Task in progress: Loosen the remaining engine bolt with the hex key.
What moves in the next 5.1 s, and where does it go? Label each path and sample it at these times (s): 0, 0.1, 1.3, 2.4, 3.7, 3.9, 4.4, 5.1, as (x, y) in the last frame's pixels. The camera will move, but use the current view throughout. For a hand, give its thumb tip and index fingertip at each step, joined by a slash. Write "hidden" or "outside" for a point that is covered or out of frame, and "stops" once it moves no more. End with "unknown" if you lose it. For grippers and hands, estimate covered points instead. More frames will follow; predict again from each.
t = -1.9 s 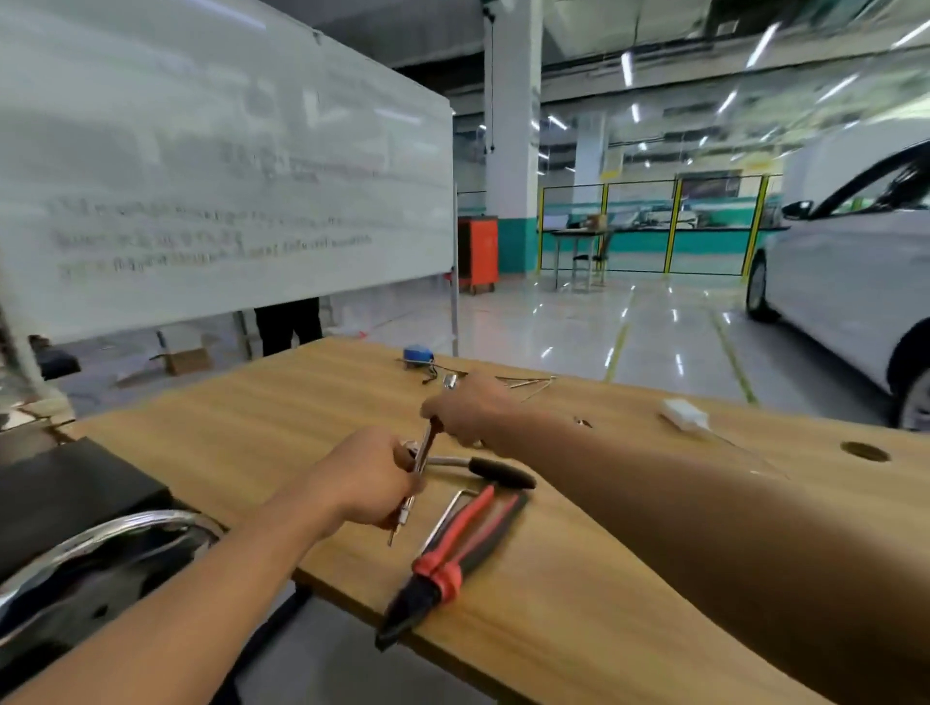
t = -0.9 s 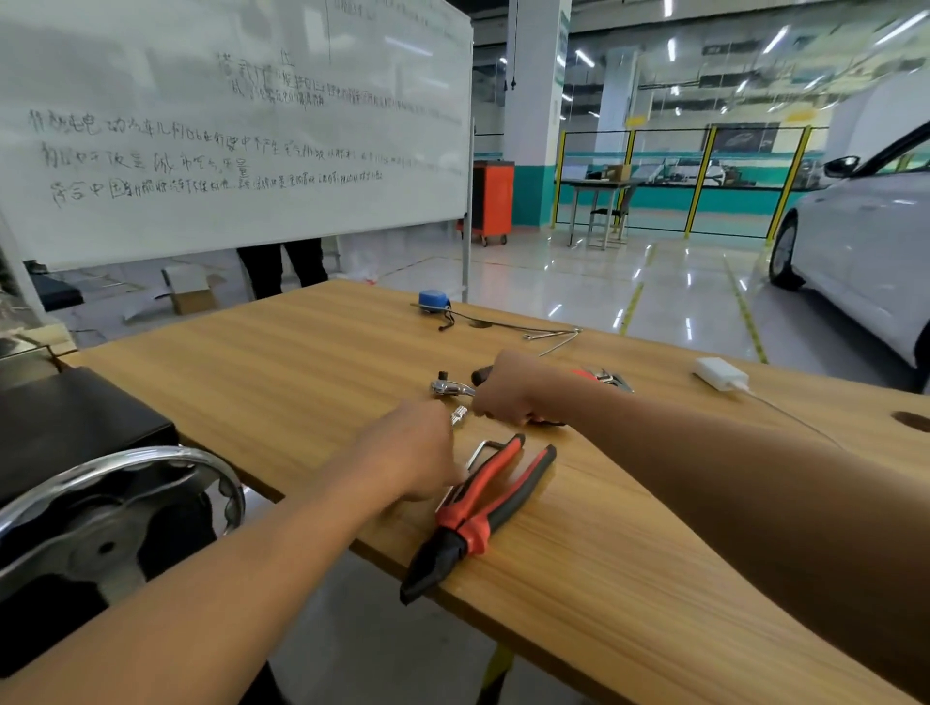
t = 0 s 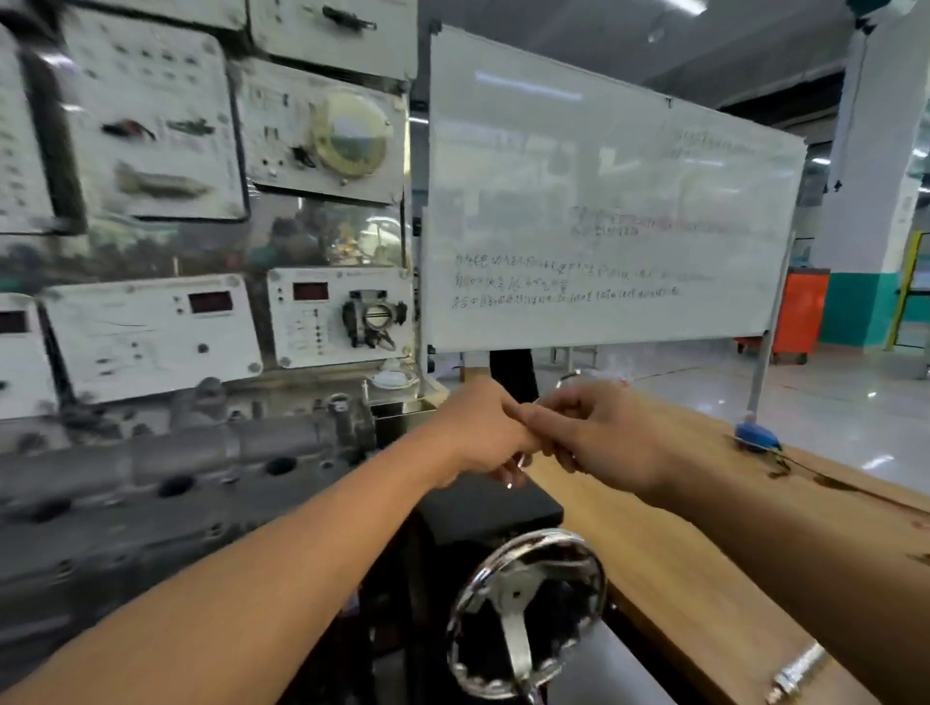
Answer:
silver L-shaped hex key: (516, 465) (447, 445) outside outside outside outside outside outside
left hand: (531, 448)/(537, 454) (453, 435)/(458, 442) outside outside outside outside outside outside
right hand: (512, 400)/(529, 444) (437, 373)/(452, 416) outside outside outside outside outside outside

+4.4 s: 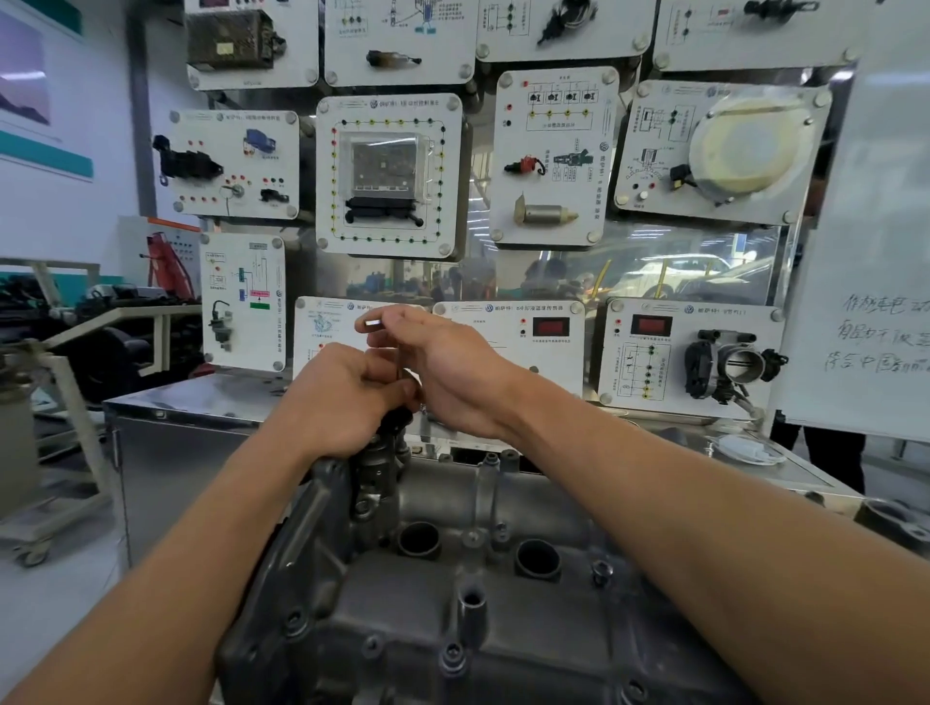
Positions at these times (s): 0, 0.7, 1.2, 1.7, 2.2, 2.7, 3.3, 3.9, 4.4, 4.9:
silver L-shaped hex key: (400, 356) (388, 331) (396, 355) (400, 335) (397, 359) (391, 327) (394, 354) (397, 354) (395, 358) (389, 326)
left hand: (408, 382)/(410, 405) (366, 391)/(378, 412) (412, 381)/(418, 402) (407, 387)/(413, 406) (419, 380)/(415, 401) (404, 391)/(413, 408) (416, 383)/(412, 406) (419, 379)/(422, 402) (417, 382)/(416, 404) (398, 395)/(394, 415)
right hand: (385, 316)/(359, 330) (365, 314)/(387, 352) (407, 307)/(388, 338) (395, 317)/(403, 360) (383, 321)/(355, 330) (367, 324)/(393, 351) (420, 302)/(382, 342) (384, 300)/(394, 332) (373, 315)/(356, 331) (347, 315)/(383, 334)

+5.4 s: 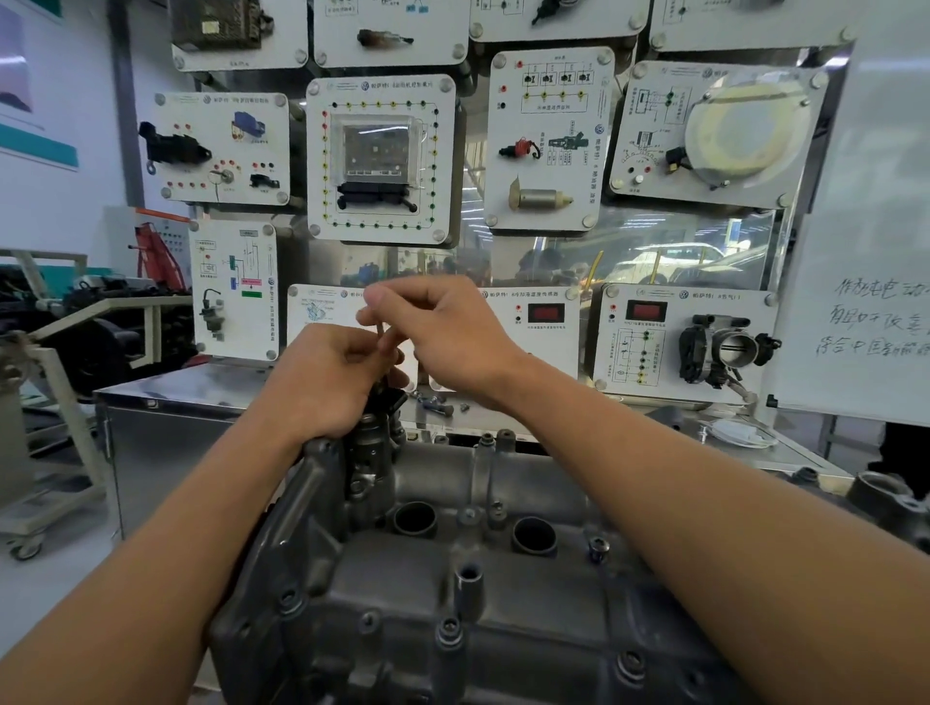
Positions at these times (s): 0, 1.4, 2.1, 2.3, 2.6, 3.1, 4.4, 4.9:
silver L-shaped hex key: (381, 334) (383, 305) (386, 330) (386, 333) (388, 334) (390, 301) (386, 338) (389, 332)
left hand: (393, 343)/(405, 365) (388, 362)/(404, 353) (406, 354)/(394, 386) (409, 357)/(408, 381) (411, 361)/(412, 379) (394, 367)/(405, 388) (400, 364)/(394, 387) (407, 360)/(406, 386)
right hand: (377, 292)/(365, 315) (333, 295)/(357, 330) (388, 286)/(374, 307) (406, 281)/(380, 313) (395, 273)/(385, 318) (374, 295)/(388, 312) (359, 288)/(371, 314) (399, 273)/(380, 316)

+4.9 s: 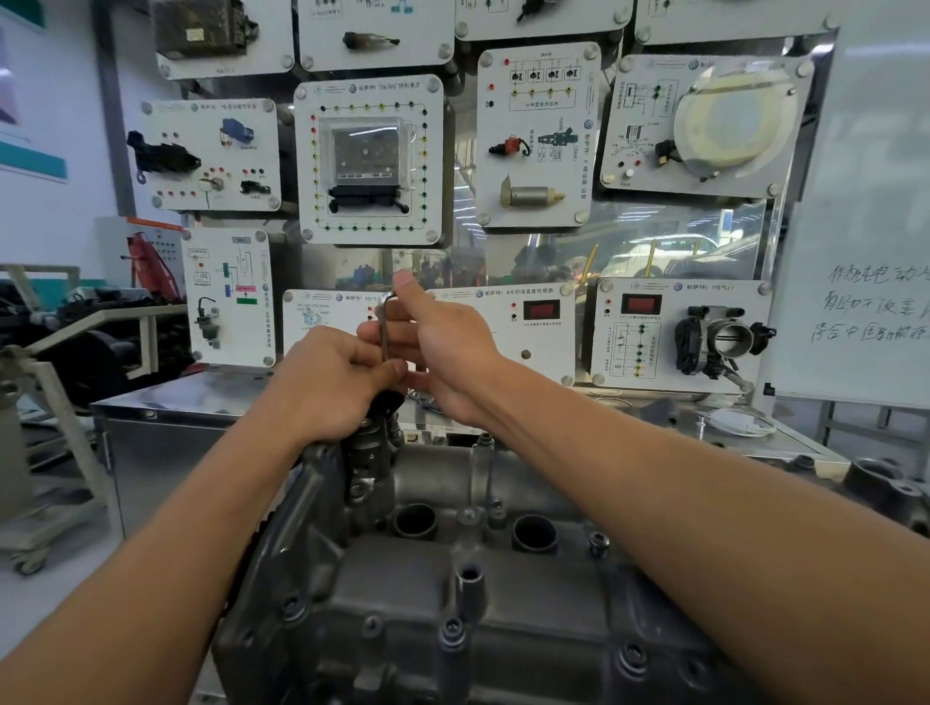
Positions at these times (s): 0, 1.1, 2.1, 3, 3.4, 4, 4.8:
silver L-shaped hex key: (384, 334) (378, 306) (380, 335) (376, 336) (391, 338) (380, 307) (380, 333)
left hand: (403, 362)/(402, 387) (392, 373)/(406, 384) (403, 364)/(405, 386) (398, 371)/(385, 392) (395, 355)/(410, 360) (380, 363)/(396, 375) (401, 364)/(396, 381)
right hand: (391, 276)/(374, 319) (323, 300)/(373, 341) (395, 278)/(364, 319) (351, 298)/(329, 311) (369, 287)/(346, 296) (346, 288)/(374, 300) (367, 273)/(361, 310)

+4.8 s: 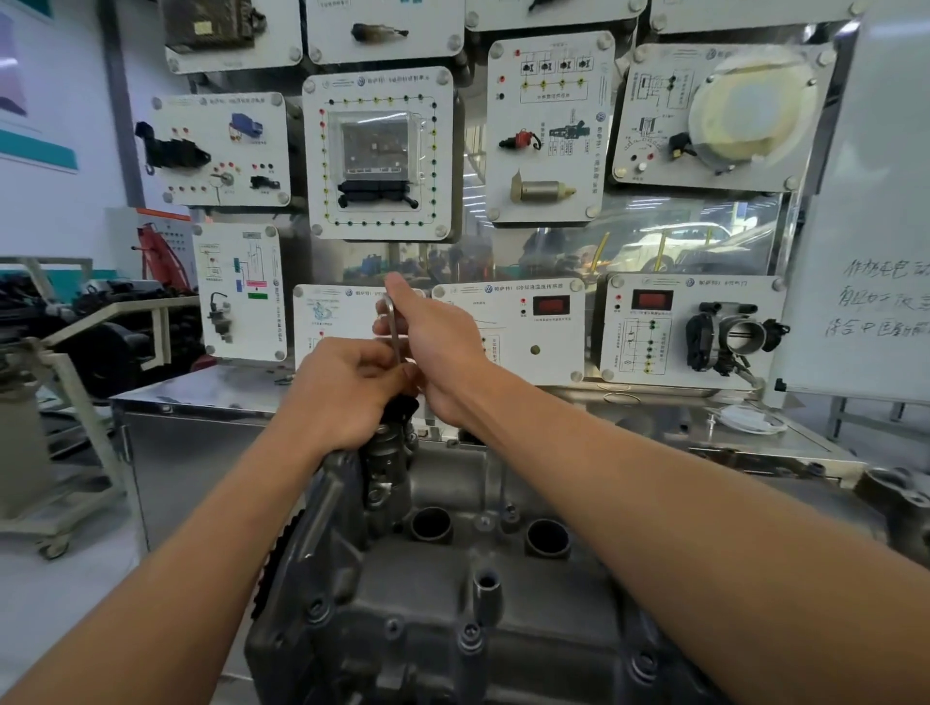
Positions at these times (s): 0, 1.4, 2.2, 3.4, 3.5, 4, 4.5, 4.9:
silver L-shaped hex key: (394, 337) (397, 330) (399, 301) (386, 334) (386, 334) (396, 340) (392, 306) (399, 338)
right hand: (381, 278)/(375, 315) (412, 282)/(390, 323) (382, 298)/(404, 291) (401, 278)/(373, 311) (408, 273)/(374, 309) (381, 292)/(392, 288) (385, 316)/(379, 310) (407, 298)/(387, 292)

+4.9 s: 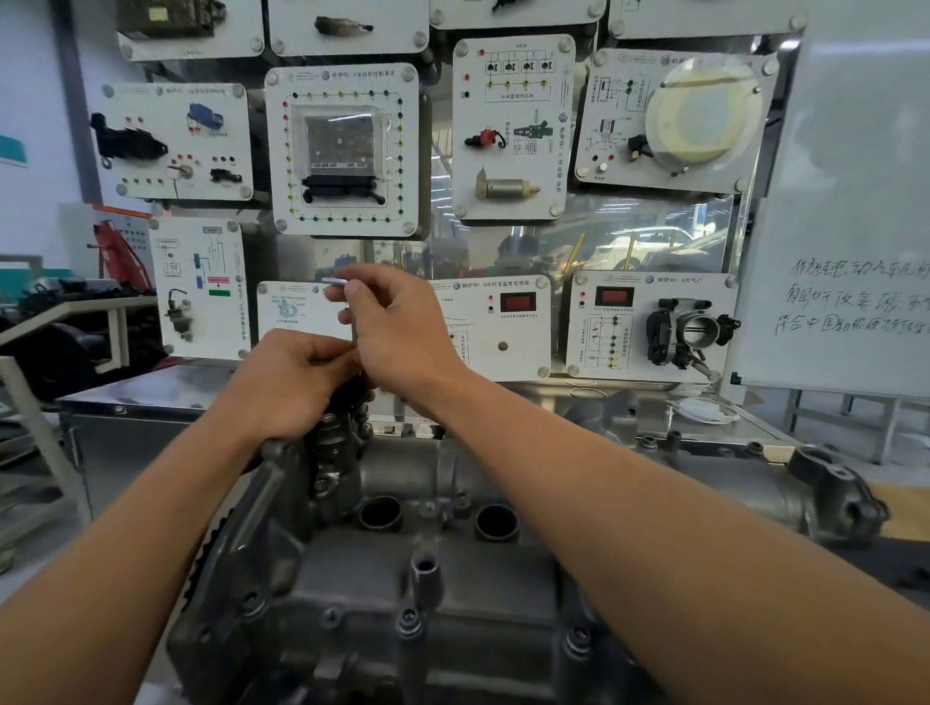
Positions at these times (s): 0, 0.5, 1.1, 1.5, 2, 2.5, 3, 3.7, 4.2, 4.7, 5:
right hand: (361, 287)/(342, 281) (320, 279)/(353, 279) (363, 269)/(357, 269) (313, 270)/(317, 293) (303, 290)/(321, 295) (365, 270)/(353, 290) (305, 261)/(302, 296) (327, 277)/(320, 288) (350, 270)/(340, 291) (351, 265)/(361, 303) (345, 276)/(313, 295)

